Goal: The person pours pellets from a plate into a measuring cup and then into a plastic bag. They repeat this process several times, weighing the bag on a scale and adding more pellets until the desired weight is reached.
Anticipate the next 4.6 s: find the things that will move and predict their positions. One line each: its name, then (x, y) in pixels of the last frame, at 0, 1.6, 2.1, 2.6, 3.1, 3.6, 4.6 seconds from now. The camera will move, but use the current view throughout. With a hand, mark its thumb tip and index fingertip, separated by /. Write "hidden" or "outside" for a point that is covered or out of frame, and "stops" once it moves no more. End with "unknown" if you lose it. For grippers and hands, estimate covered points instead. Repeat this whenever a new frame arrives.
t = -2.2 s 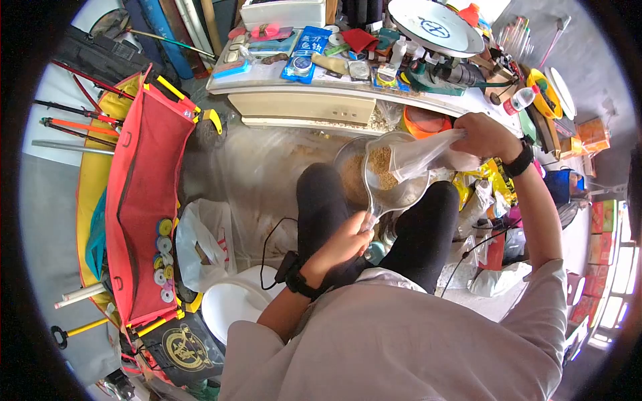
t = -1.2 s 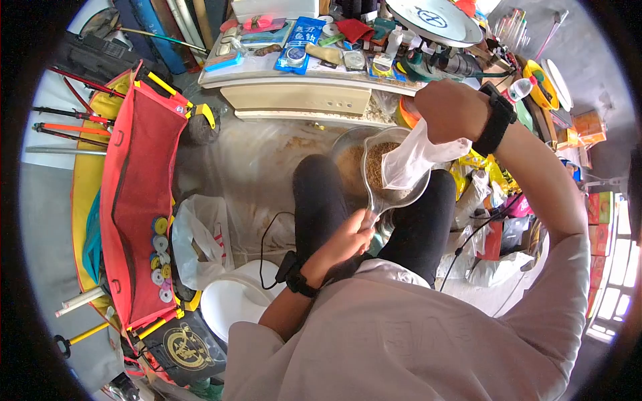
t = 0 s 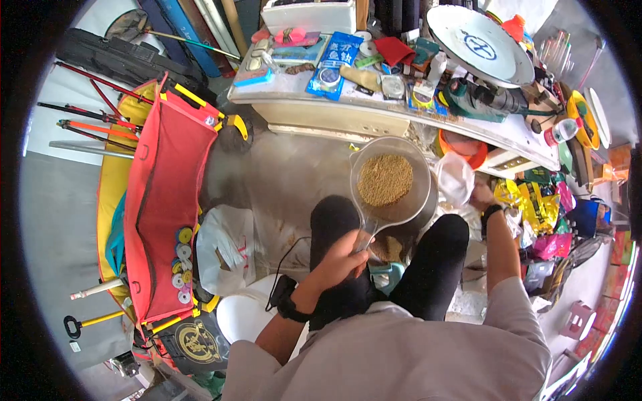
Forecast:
clear plastic measuring cup with handle: (389, 180) (553, 189) (560, 142) (561, 92) (553, 43) (534, 27) (532, 26)
right hand: (467, 194)/(462, 186) (520, 239)/(517, 232) unknown

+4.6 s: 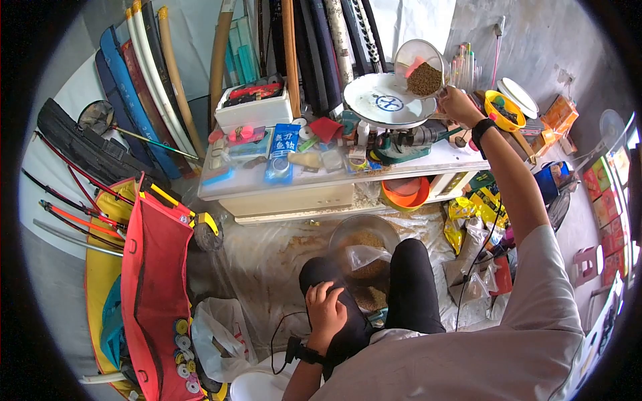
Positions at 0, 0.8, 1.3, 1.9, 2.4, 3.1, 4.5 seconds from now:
clear plastic measuring cup with handle: (419, 68) (416, 66) (415, 66) (416, 63) (410, 59) (355, 213) (353, 249)
right hand: (442, 100)/(443, 99) (440, 93)/(442, 92) (439, 94)/(442, 93) (440, 93)/(442, 89) (440, 92)/(444, 87) (383, 268)/(373, 261) (438, 128)/(441, 111)

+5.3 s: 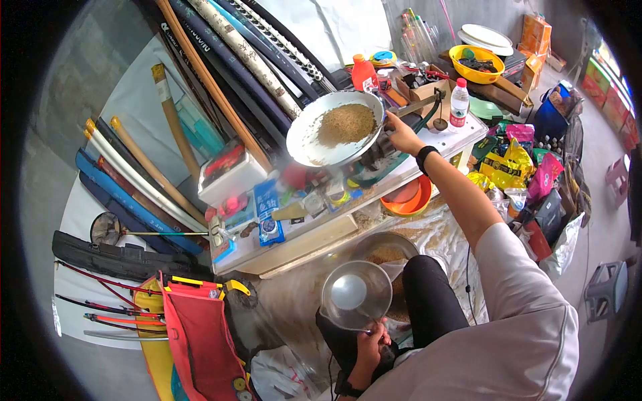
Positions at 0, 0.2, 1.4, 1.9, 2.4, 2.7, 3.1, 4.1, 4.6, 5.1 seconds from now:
clear plastic measuring cup with handle: (356, 295) (354, 296) (378, 282) (365, 298) (362, 301) (363, 301) (371, 305) (369, 313) stops
white enamel plate with blue emblem: (335, 128) (335, 128) (335, 128) (335, 128) (328, 131) (384, 232) (405, 247) stops
left hand: (382, 326)/(384, 321) (380, 326)/(383, 322) (395, 328)/(393, 325) (389, 342)/(385, 340) (381, 346)/(379, 345) (382, 347)/(379, 346) (389, 349)/(386, 347) (389, 352)/(385, 350) stops
right hand: (392, 136)/(388, 112) (406, 131)/(402, 106) (405, 281)/(397, 264) (383, 134)/(384, 146) (383, 148)/(378, 147) (448, 251)/(434, 243) (454, 281)/(446, 265) (440, 290)/(437, 272) stops

